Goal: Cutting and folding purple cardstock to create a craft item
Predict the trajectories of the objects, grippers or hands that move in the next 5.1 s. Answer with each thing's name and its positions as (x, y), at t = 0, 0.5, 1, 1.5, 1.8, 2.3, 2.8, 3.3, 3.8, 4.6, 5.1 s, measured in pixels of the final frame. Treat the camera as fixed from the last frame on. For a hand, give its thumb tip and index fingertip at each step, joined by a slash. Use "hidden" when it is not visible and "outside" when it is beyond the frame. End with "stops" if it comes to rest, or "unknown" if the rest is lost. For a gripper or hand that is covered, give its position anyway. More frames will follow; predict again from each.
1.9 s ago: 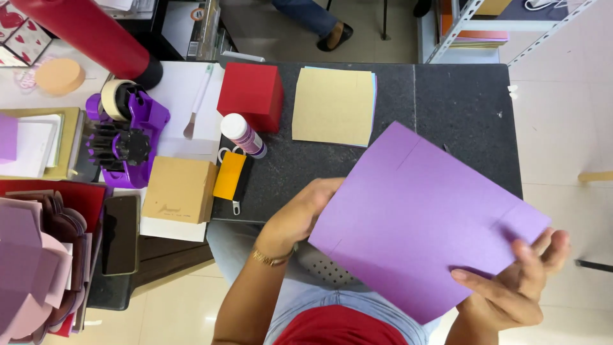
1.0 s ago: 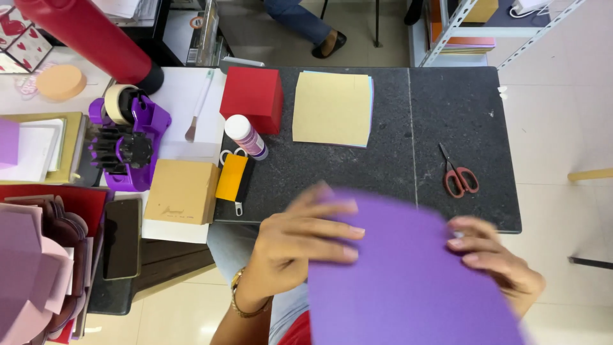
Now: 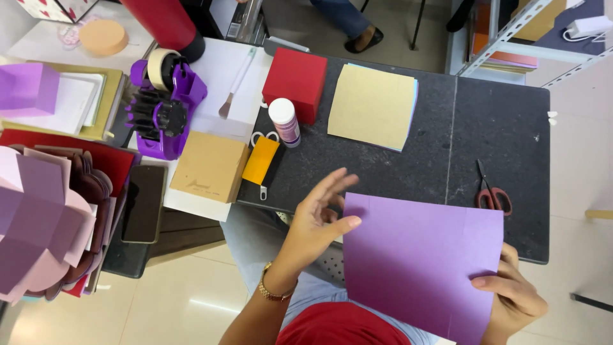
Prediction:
purple cardstock sheet: (423, 264) (404, 242) (386, 207) (385, 205) (383, 206) (383, 204) (382, 204) (378, 203) (376, 201) (383, 196) (381, 204)
orange and black squeegee: (263, 161) (263, 161) (263, 161) (263, 161) (263, 161) (263, 161) (263, 161) (263, 161) (263, 161) (263, 159) (427, 181)
left hand: (358, 219)/(347, 173) (361, 204)/(350, 172) (410, 219)/(419, 193) (412, 219)/(419, 191) (411, 219)/(416, 192) (407, 214)/(413, 189) (407, 220)/(410, 187) (404, 219)/(413, 189) (406, 218)/(413, 189) (408, 216)/(414, 188) (405, 218)/(409, 193)
right hand: (475, 279)/(473, 284) (446, 252)/(449, 247) (430, 218)/(439, 199) (422, 220)/(428, 197) (421, 220)/(418, 197) (413, 216)/(408, 197) (417, 222)/(411, 200) (402, 247)/(400, 246) (400, 244)/(396, 244) (269, 171)/(257, 162) (426, 182)/(433, 168)

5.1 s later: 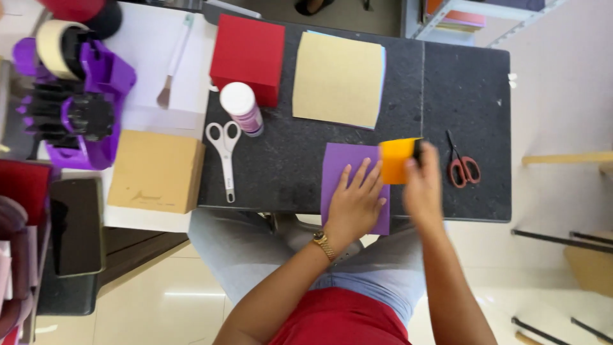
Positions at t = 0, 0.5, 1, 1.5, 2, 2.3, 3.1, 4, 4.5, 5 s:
purple cardstock sheet: (356, 189) (359, 186) (359, 186) (376, 172) (375, 168) (376, 169) (376, 167) (376, 169) (382, 171) (380, 195)
orange and black squeegee: (401, 160) (400, 188) (410, 147) (419, 159) (424, 194) (422, 180) (419, 186) (415, 197) (432, 129) (440, 137)
left hand: (382, 200)/(384, 174) (388, 198)/(387, 166) (389, 198)/(389, 167) (402, 181)/(407, 152) (401, 178)/(407, 151) (402, 178)/(407, 150) (398, 177)/(406, 148) (396, 178)/(406, 147) (385, 177)/(401, 147) (381, 219)/(388, 187)
right hand: (403, 163)/(408, 147) (386, 194)/(395, 170) (401, 152)/(418, 132) (406, 162)/(426, 137) (409, 202)/(420, 174) (408, 184)/(424, 158) (403, 188)/(419, 167) (399, 198)/(416, 177) (417, 133)/(445, 109) (395, 231)/(405, 212)

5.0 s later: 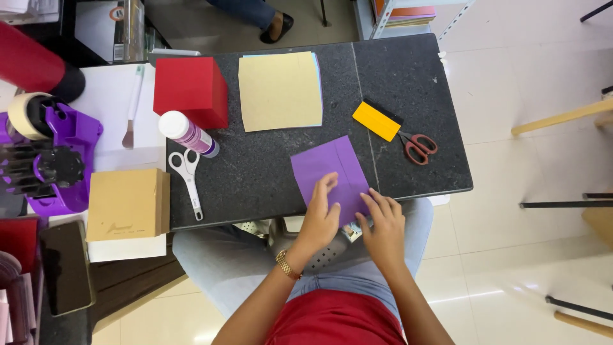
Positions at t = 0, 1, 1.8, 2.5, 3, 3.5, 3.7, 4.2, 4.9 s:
purple cardstock sheet: (333, 183) (367, 183) (342, 180) (339, 179) (331, 180) stops
left hand: (335, 204)/(336, 174) (332, 165)/(334, 150) (352, 197)/(355, 166) (358, 199)/(360, 168) (346, 195)/(346, 158) (350, 185)/(350, 162) (353, 189)/(352, 161) (352, 187)/(357, 159) (355, 184)/(357, 157)
right hand: (358, 215)/(362, 195) (379, 202)/(400, 183) (359, 179)/(366, 167) (368, 177)/(370, 159) (340, 181)/(352, 161) (349, 189)/(353, 173) (354, 205)/(355, 181) (353, 215)/(358, 192) (359, 216)/(356, 216)

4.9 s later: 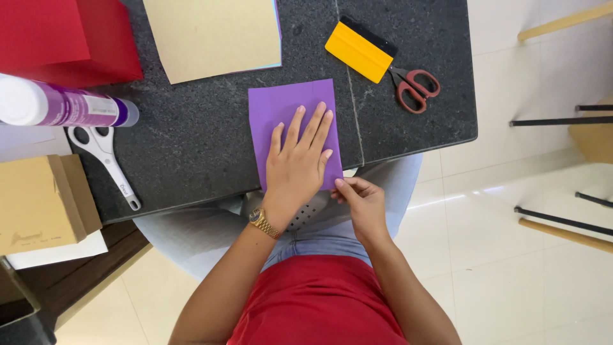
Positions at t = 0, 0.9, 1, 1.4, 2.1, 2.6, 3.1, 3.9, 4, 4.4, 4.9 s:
purple cardstock sheet: (296, 138) (295, 129) (295, 128) (293, 131) (294, 130) (294, 131) (292, 127) (291, 126) (291, 124) stops
orange and black squeegee: (361, 50) (361, 50) (361, 50) (351, 37) (351, 125) (343, 76) (347, 93) (371, 137) (367, 141) (352, 116) (340, 64)
left hand: (330, 149)/(332, 113) (335, 143)/(327, 105) (334, 142)/(326, 103) (334, 141)/(322, 102) (334, 145)/(319, 101) (334, 144)/(319, 101) (330, 134)/(319, 96) (321, 132)/(320, 97) (321, 131)/(319, 96) (319, 130)/(316, 94) (321, 132)/(313, 94)
right hand: (337, 181)/(334, 180) (365, 116)/(372, 113) (355, 74)/(379, 43) (344, 58)/(351, 11) (336, 135)/(342, 107) (327, 89)/(341, 55) (331, 104)/(342, 61) (350, 147)/(361, 112) (347, 152)/(359, 114) (333, 126)/(342, 96) (324, 84)/(339, 46)

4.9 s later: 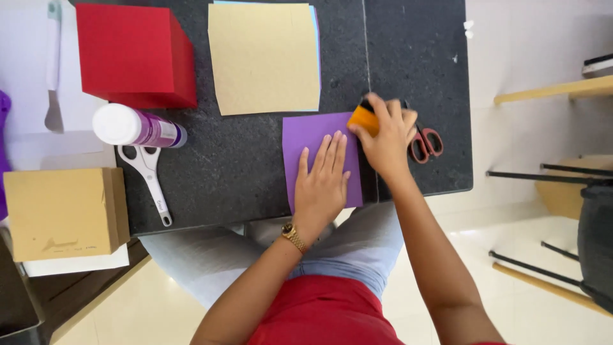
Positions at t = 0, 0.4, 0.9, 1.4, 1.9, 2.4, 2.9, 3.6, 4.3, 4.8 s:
purple cardstock sheet: (322, 162) (323, 165) (325, 171) (326, 185) (336, 190) (325, 198) (315, 182) (310, 184) (304, 188) (307, 185)
orange and black squeegee: (367, 119) (373, 190) (372, 109) (381, 117) stops
left hand: (348, 175)/(346, 142) (348, 175)/(347, 142) (348, 176)/(339, 141) (313, 200)/(267, 163) (314, 201)/(313, 205) (297, 213)/(296, 206) (339, 191)/(329, 155) (345, 206)/(332, 160) (340, 207)/(331, 159) (332, 204)/(322, 158)
right hand: (352, 133)/(369, 106) (358, 196)/(372, 173) (356, 118)/(381, 83) (356, 191)/(358, 171) (371, 187)/(371, 177) (369, 205)/(374, 173) (346, 193)/(356, 178) (342, 181)/(356, 173) (340, 190)/(343, 173) (305, 209)/(329, 176)

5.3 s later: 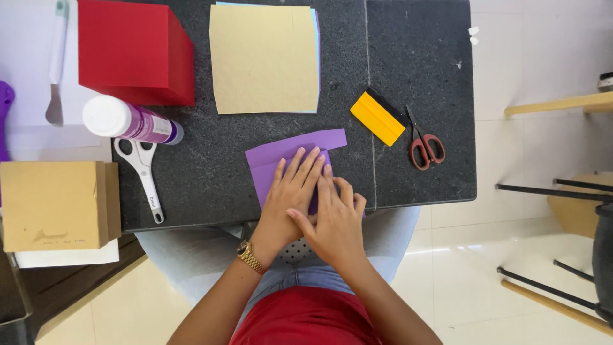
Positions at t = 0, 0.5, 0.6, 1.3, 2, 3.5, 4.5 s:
orange and black squeegee: (379, 117) (379, 117) (379, 117) (379, 117) (379, 117) (343, 169) (339, 148)
left hand: (325, 211)/(325, 158) (329, 210)/(323, 159) (330, 209)/(323, 158) (327, 194)/(317, 159) (326, 194)/(320, 160) (324, 182)/(317, 157) (323, 183)/(316, 157)
right hand: (285, 211)/(320, 175) (339, 178)/(331, 166) (338, 179)/(330, 162) (325, 186)/(323, 161) (331, 182)/(325, 157) (328, 175)/(331, 150) (324, 159)/(328, 126)

